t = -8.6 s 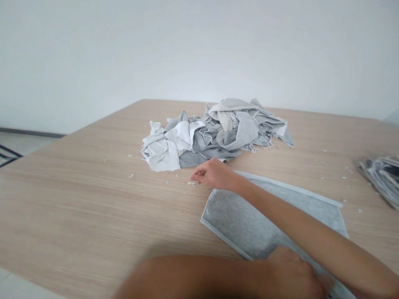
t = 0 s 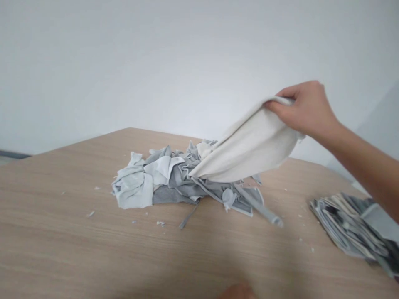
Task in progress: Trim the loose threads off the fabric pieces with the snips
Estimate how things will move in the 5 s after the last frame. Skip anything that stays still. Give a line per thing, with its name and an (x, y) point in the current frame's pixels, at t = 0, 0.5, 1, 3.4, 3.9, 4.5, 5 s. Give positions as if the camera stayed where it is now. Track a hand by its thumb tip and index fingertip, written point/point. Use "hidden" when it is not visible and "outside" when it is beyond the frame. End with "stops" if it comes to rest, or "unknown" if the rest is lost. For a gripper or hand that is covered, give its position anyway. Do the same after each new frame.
white fabric piece: (252, 145) hidden hidden (291, 282) (248, 289) (242, 279) (242, 276)
purple thread snips: hidden hidden (267, 185) (250, 142) (234, 207) outside outside
right hand: (268, 104)/(270, 106) (329, 138)/(324, 142) (338, 146)/(340, 151) (329, 162)/(328, 163) (301, 230)/(298, 224) outside outside

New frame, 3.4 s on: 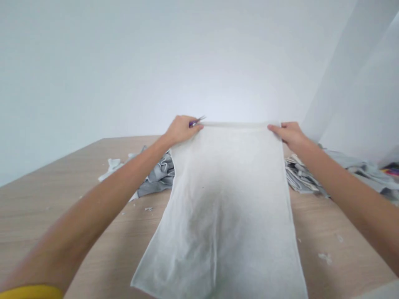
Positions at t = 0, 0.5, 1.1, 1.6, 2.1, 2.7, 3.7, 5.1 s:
white fabric piece: (226, 208) (215, 230) (215, 228) (215, 227) (214, 225) (222, 229) (225, 229) (226, 231)
purple thread snips: (196, 122) (200, 179) outside (234, 295) (231, 266) (238, 287) (266, 298) outside
left hand: (207, 125)/(202, 126) (208, 185)/(208, 183) outside (225, 290)/(233, 284) (229, 267)/(232, 262) (250, 285)/(252, 273) outside/(281, 292) outside/(273, 297)
right hand: (268, 126)/(269, 127) (258, 184)/(257, 180) outside outside outside/(280, 287) (280, 285)/(279, 278) (280, 291)/(283, 278) outside

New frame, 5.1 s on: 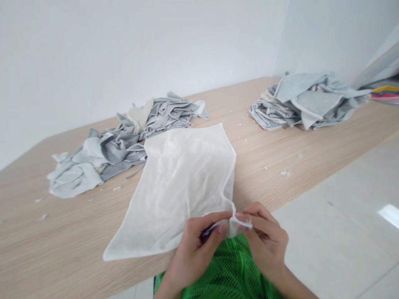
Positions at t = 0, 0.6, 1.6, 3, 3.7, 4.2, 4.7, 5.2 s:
purple thread snips: (211, 229) (219, 216) (222, 232) (226, 232) (215, 208) (207, 211) (206, 225) (218, 220)
left hand: (225, 226)/(232, 218) (221, 219)/(230, 204) (228, 236)/(234, 217) (226, 237)/(233, 233) (216, 207)/(216, 227) (208, 208)/(217, 217) (214, 226)/(215, 210) (218, 229)/(218, 209)
right hand: (239, 223)/(235, 219) (235, 220)/(238, 221) (233, 232)/(235, 228) (230, 234)/(227, 230) (219, 211)/(222, 210) (220, 213)/(219, 213) (226, 218)/(222, 214) (230, 218)/(222, 213)

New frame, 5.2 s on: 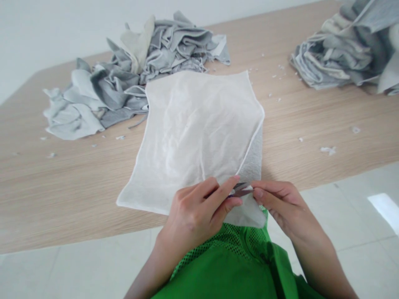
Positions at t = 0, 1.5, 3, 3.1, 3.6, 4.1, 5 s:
right hand: (252, 191)/(242, 184) (246, 194)/(240, 186) (246, 194)/(243, 191) (246, 194)/(243, 190) (245, 196)/(244, 192) stops

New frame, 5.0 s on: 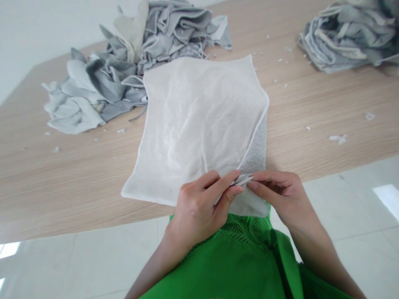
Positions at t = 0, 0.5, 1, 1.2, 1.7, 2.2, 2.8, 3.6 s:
purple thread snips: (237, 183) (232, 182) (216, 175) (222, 186) (233, 186) (235, 185) (232, 185) (220, 184)
left hand: (238, 190)/(239, 173) (239, 184)/(243, 176) (224, 175)/(228, 167) (232, 188)/(236, 173) (238, 192)/(237, 171) (237, 191)/(237, 172) (235, 190)/(238, 175) (229, 187)/(233, 175)

